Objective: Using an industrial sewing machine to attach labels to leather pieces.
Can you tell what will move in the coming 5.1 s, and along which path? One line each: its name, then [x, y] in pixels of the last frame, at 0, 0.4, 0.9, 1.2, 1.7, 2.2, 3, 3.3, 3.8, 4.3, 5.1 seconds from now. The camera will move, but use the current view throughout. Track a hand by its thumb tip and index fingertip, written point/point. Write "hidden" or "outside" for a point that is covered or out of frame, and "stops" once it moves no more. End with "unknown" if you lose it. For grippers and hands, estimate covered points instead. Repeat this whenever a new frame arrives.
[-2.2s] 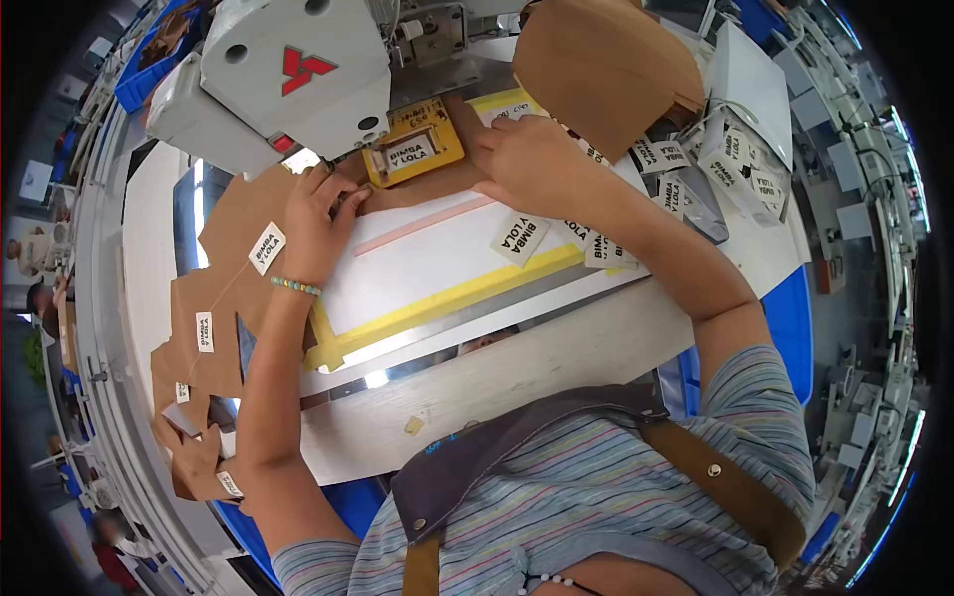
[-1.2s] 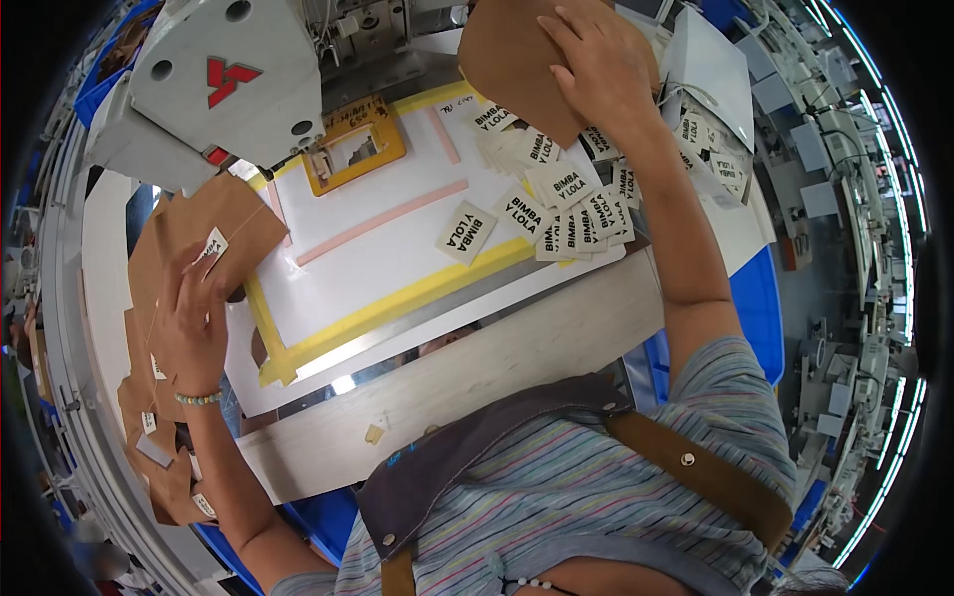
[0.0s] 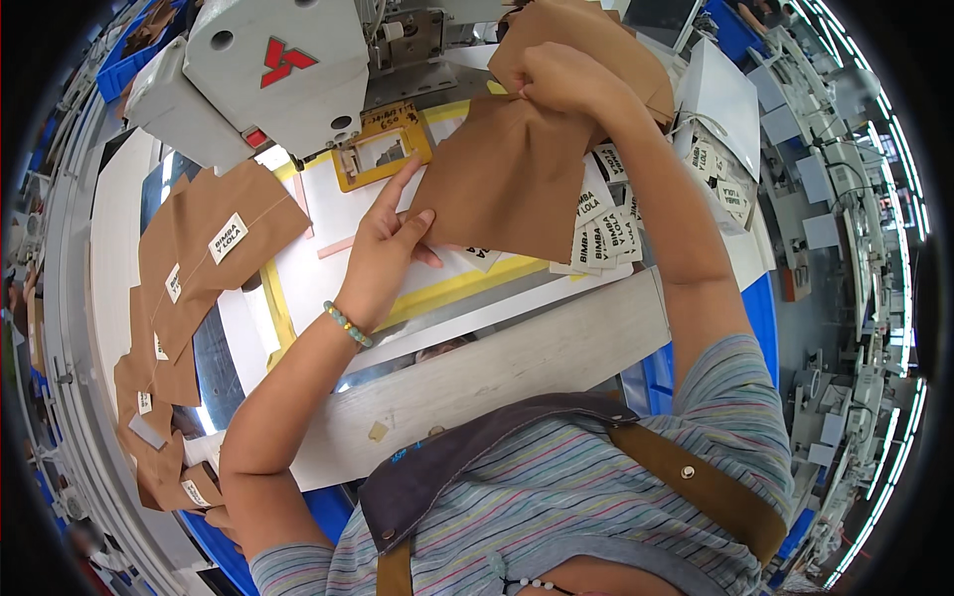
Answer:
brown leather piece: [507, 176] [482, 168] [483, 153] [429, 199] [385, 209] [389, 181] [380, 178] [386, 179] stops
white Bimba y Lola label: [477, 255] [477, 255] [477, 255] [477, 255] [477, 255] [477, 255] [477, 255] [477, 255] [477, 255] [477, 255] [444, 257]
left hand: [430, 212]/[429, 178] [398, 219]/[419, 199] [415, 194]/[437, 180] [332, 218]/[344, 198] [324, 285]/[324, 231] [382, 275]/[366, 227] [337, 284]/[326, 231] [328, 284]/[325, 232] [328, 284]/[326, 234] [323, 283]/[326, 237] [382, 288]/[382, 235]
right hand: [534, 88]/[529, 90] [466, 79]/[463, 79] [483, 67]/[480, 69] [465, 72]/[454, 54] [443, 278]/[429, 206] [487, 231]/[478, 169] [479, 227]/[468, 176] [479, 232]/[470, 189] [489, 236]/[471, 188] [492, 234]/[470, 191] [468, 239]/[467, 231]

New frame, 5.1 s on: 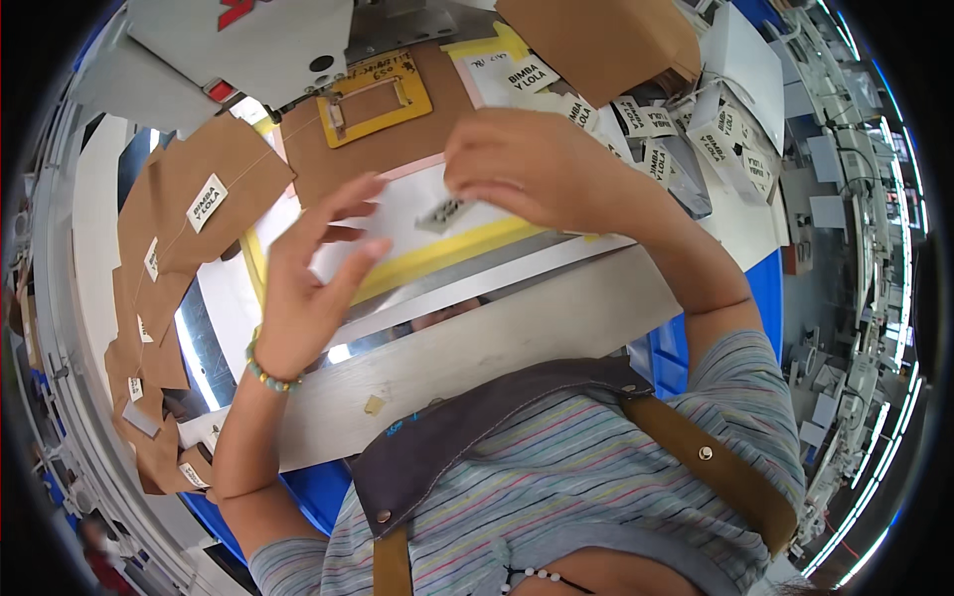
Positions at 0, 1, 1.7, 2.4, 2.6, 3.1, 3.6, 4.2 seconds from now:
white Bimba y Lola label: [444, 213] [376, 95] [369, 104] [363, 104] [359, 105] [362, 104] [351, 89] [315, 107]
left hand: [374, 249]/[373, 190] [347, 162]/[344, 121] [360, 171]/[353, 122] [340, 163]/[333, 125] [322, 168]/[314, 128] [317, 173]/[313, 132] [302, 172]/[295, 136] [321, 159]/[315, 120]
right hand: [472, 193]/[471, 184] [394, 88]/[392, 83] [395, 100]/[387, 98] [415, 115]/[383, 110] [410, 119]/[373, 119] [404, 112]/[363, 121] [396, 96]/[357, 103] [490, 93]/[458, 83]

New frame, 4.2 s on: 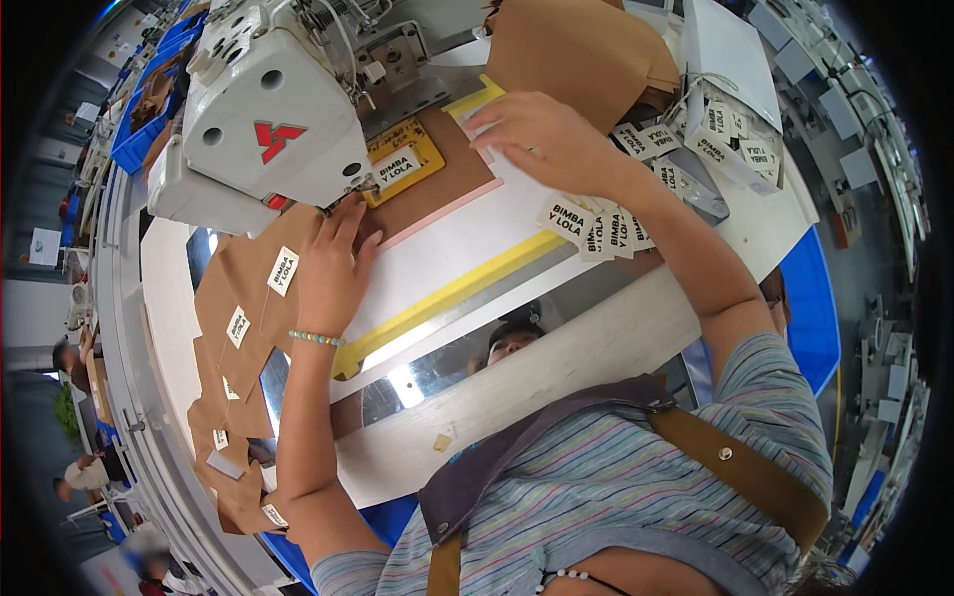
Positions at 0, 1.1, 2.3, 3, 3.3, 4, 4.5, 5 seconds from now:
brown leather piece: [417, 186] [417, 186] [417, 186] [373, 215] [393, 219] [323, 265] [306, 261] [288, 250]
white Bimba y Lola label: [396, 168] [396, 168] [396, 168] [396, 168] [396, 168] [327, 280] [300, 262] [283, 254]
brown leather piece: [574, 57] [574, 57] [574, 57] [574, 57] [574, 57] [574, 57] [574, 57] [550, 43]
left hand: [372, 237]/[360, 204] [383, 238]/[380, 211] [372, 229]/[365, 195] [341, 261]/[320, 222] [373, 247]/[347, 217] [295, 324]/[289, 319] [294, 313]/[282, 287] [296, 272]/[277, 236]
right hand: [499, 156]/[472, 154] [516, 118]/[497, 115] [522, 121]/[503, 120] [507, 171]/[489, 160] [482, 188]/[475, 166] [496, 193]/[495, 188] [606, 102]/[571, 82] [584, 91]/[567, 80]

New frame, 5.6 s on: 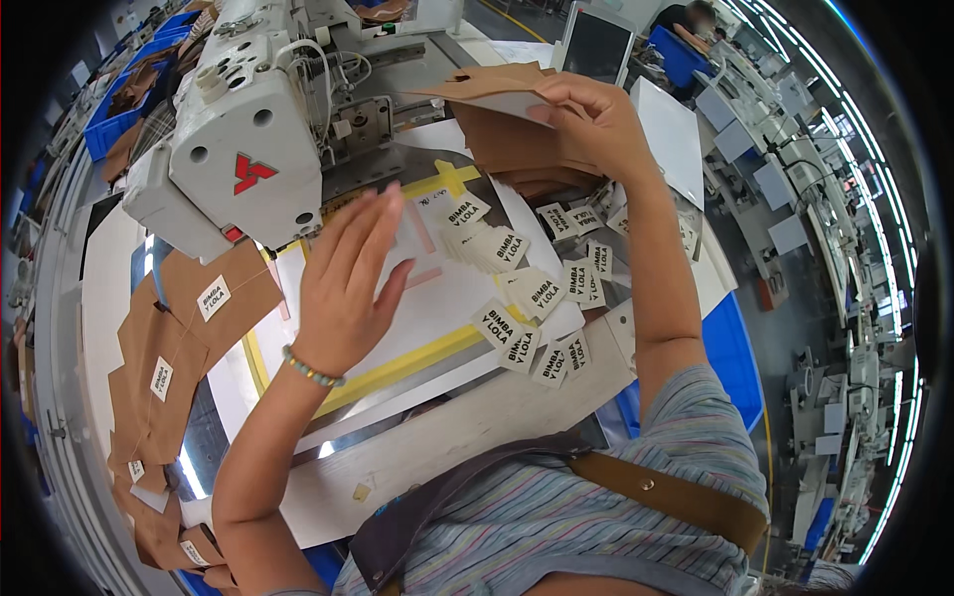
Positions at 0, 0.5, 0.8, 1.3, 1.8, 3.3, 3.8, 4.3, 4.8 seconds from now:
brown leather piece: [499, 101] [507, 222] [490, 110] [453, 206] [353, 261] [350, 270] [350, 271] [351, 257] [353, 255]
left hand: [391, 255]/[391, 201] [415, 226]/[412, 209] [353, 175]/[361, 161] [408, 284]/[415, 271] [313, 329]/[311, 303] [324, 360]/[309, 318] [324, 359]/[309, 321] [316, 355]/[306, 318] [307, 349]/[305, 314]
right hand: [537, 111]/[532, 101] [526, 140]/[522, 131] [590, 87]/[580, 77] [533, 223]/[524, 211] [449, 270]/[427, 243] [453, 308]/[428, 284] [453, 303]/[434, 282] [443, 306]/[430, 285] [459, 291]/[438, 264]

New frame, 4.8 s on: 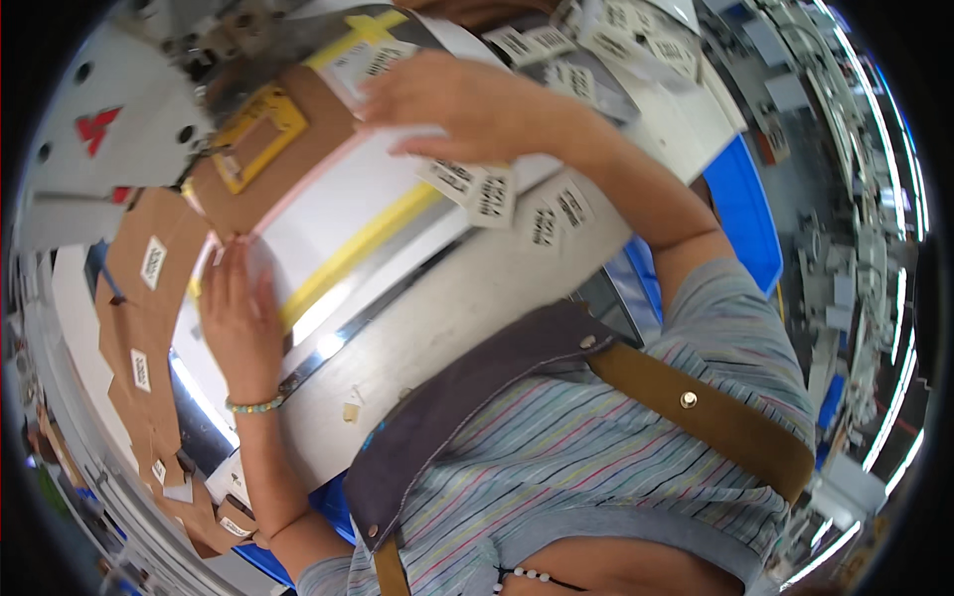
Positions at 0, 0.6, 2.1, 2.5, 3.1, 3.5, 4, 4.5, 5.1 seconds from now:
pile of white labels: [492, 186] [505, 181] [456, 67] [447, 53] [334, 38] stops
white Bimba y Lola label: hidden hidden hidden hidden hidden [535, 62] [306, 144] [323, 163] [320, 184]
left hand: [256, 273]/[241, 237] [474, 260]/[512, 199] [416, 109]/[404, 46] [403, 87]/[408, 29] unknown
right hand: [402, 148]/[366, 124] [545, 236]/[545, 202] [519, 83]/[518, 45] [499, 99]/[503, 55] [522, 69]/[525, 45] [533, 52]/[531, 42] [333, 137]/[293, 119] [333, 152]/[323, 152] [331, 172]/[322, 165]

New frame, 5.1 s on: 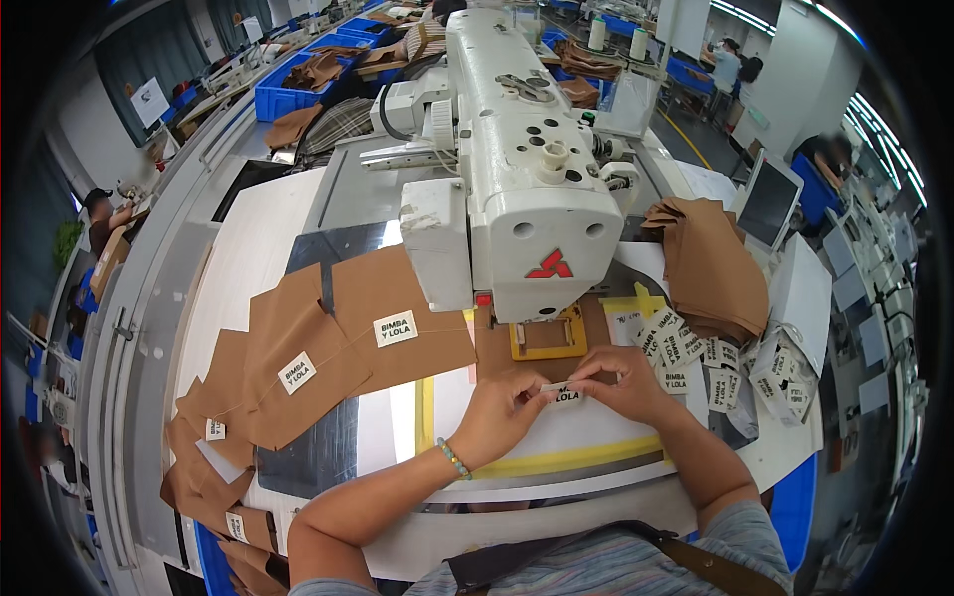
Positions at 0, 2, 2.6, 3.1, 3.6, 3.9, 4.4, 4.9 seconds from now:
white Bimba y Lola label: [562, 393] [566, 361] [545, 326] [541, 332] [543, 331] [533, 329] stops
left hand: [551, 396]/[539, 398] [514, 421]/[531, 410] [512, 381]/[524, 349] [516, 381]/[527, 336] [516, 379]/[520, 341] [513, 376]/[514, 339] [490, 368]/[496, 330] [486, 372]/[496, 334]
right hand: [574, 391]/[572, 382] [582, 354]/[578, 347] [554, 315]/[551, 310] [543, 321]/[545, 316] [575, 337]/[565, 329] [555, 346]/[536, 337] [557, 341]/[529, 338] [558, 337]/[531, 336]

